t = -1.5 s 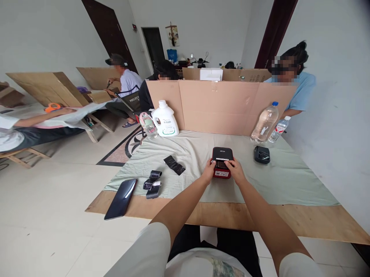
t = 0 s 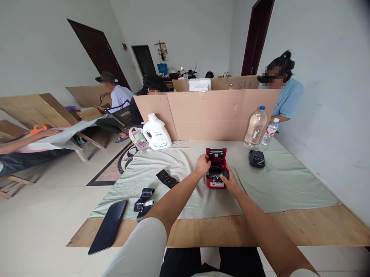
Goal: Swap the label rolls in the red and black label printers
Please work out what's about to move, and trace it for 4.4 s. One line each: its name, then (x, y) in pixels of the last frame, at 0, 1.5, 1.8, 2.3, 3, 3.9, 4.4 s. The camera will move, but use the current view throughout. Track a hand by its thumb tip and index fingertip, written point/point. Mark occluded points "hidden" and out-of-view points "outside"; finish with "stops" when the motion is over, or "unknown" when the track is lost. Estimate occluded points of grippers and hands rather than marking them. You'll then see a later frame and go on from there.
black label roll with wide tail: (216, 165) (195, 166) (181, 180) (175, 177) stops
black label roll with wide tail: (166, 179) (166, 179) (166, 179) (162, 179) (167, 169) (219, 170) (217, 170)
left hand: (210, 161)/(210, 157) (191, 168)/(192, 164) (181, 175)/(179, 170) (164, 173)/(164, 168) (167, 172)/(169, 165) (217, 170)/(219, 164) (216, 169)/(218, 165)
right hand: (222, 175)/(226, 165) (227, 179)/(227, 171) (227, 179)/(227, 171) (227, 179)/(228, 171) (228, 179)/(231, 170) (218, 179)/(218, 174) (218, 177)/(218, 174)

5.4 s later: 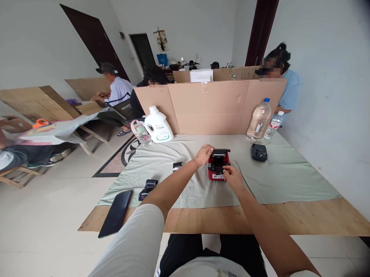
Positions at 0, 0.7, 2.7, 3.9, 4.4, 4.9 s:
red and black label printer: (219, 165) (219, 164) (171, 147) stops
small black label printer: (259, 152) (259, 152) (259, 152) (218, 169) (215, 175) (215, 175)
left hand: (212, 147)/(216, 149) (217, 173)/(217, 161) (169, 154)/(167, 148) (209, 172)/(211, 166) (208, 174)/(209, 171) (209, 174)/(208, 173)
right hand: (224, 170)/(222, 168) (222, 176)/(223, 162) (189, 155)/(191, 147) (213, 176)/(222, 163) (209, 185)/(216, 170) (210, 184)/(216, 170)

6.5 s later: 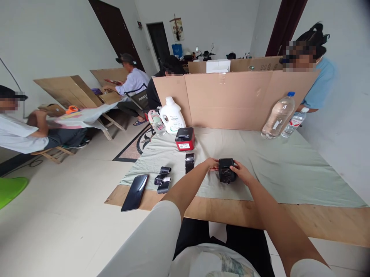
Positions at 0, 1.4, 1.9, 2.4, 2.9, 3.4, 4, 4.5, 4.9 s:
black label roll with crinkled tail: hidden (222, 163) (226, 162) (223, 159) (174, 189) (183, 180) stops
narrow black label roll: (163, 175) (163, 175) (163, 175) (163, 175) (163, 175) (166, 170) (168, 165) (225, 166) (230, 166)
left hand: (220, 167)/(221, 162) (220, 163)/(220, 160) (226, 165)/(227, 162) (224, 162)/(224, 155) (177, 176)/(179, 170) (168, 181)/(173, 177) (168, 167)/(169, 161) (226, 167)/(228, 164) (229, 165)/(231, 160)
right hand: (229, 165)/(231, 159) (229, 167)/(227, 165) (229, 167)/(228, 165) (224, 159)/(224, 155) (198, 194)/(199, 189) (205, 197)/(206, 194) (208, 190)/(207, 189) unknown

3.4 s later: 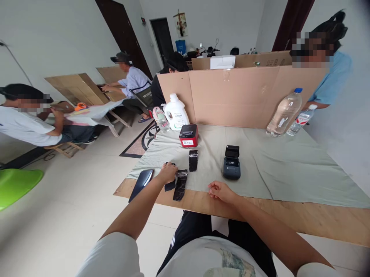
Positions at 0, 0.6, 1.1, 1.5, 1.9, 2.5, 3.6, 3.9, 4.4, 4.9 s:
small black label printer: (232, 164) (232, 164) (232, 164) (232, 164) (232, 164) (232, 164) (233, 166) (233, 167) (233, 166) (261, 145)
narrow black label roll: (171, 165) (173, 161) (230, 163) (236, 162) (236, 163) (236, 163) hidden hidden hidden hidden
left hand: (173, 176)/(178, 172) (173, 162)/(174, 156) (230, 163)/(232, 160) (233, 162)/(235, 157) (232, 163)/(235, 159) (233, 161)/(234, 160) (229, 168)/(235, 163) (230, 170)/(235, 164) (225, 167)/(226, 159) (245, 166)/(245, 161)

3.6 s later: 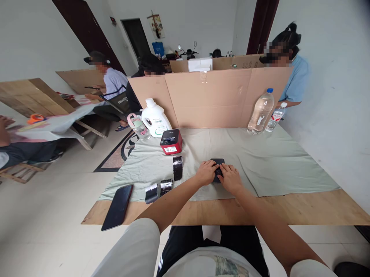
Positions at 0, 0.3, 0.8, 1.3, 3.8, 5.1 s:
red and black label printer: (171, 142) (171, 142) (171, 142) (171, 142) (217, 156) (217, 154)
small black label printer: (217, 169) (217, 170) (217, 169) (242, 145) (256, 143) (256, 143)
left hand: (214, 171)/(219, 166) (215, 174)/(219, 167) (210, 171)/(211, 163) (229, 168)/(229, 163) (208, 154)/(207, 150) (211, 149)/(211, 139)
right hand: (219, 175)/(218, 166) (215, 179)/(218, 166) (213, 181)/(220, 165) (235, 152)/(245, 142) unknown

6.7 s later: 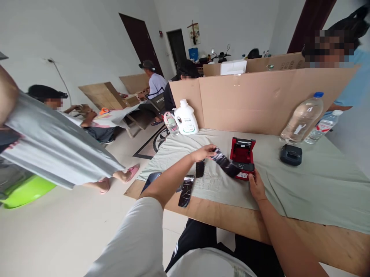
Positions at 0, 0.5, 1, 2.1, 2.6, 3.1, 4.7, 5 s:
black label roll with wide tail: (200, 168) (200, 168) (201, 164) (265, 165) (253, 158) (247, 158) hidden hidden
black label roll with wide tail: (224, 162) (176, 170) stops
left hand: (218, 155)/(219, 152) (175, 168)/(178, 163) (200, 163)/(204, 158) (243, 161)/(247, 156) (241, 161)/(245, 156) (243, 161)/(244, 158) (236, 162)/(242, 159) (233, 175)/(241, 161)
right hand: (250, 174)/(252, 166) (250, 174)/(252, 166) (250, 174)/(251, 166) (243, 170)/(244, 165) (240, 169)/(239, 166) (241, 171)/(240, 168) (243, 172)/(243, 160) (247, 173)/(244, 160)

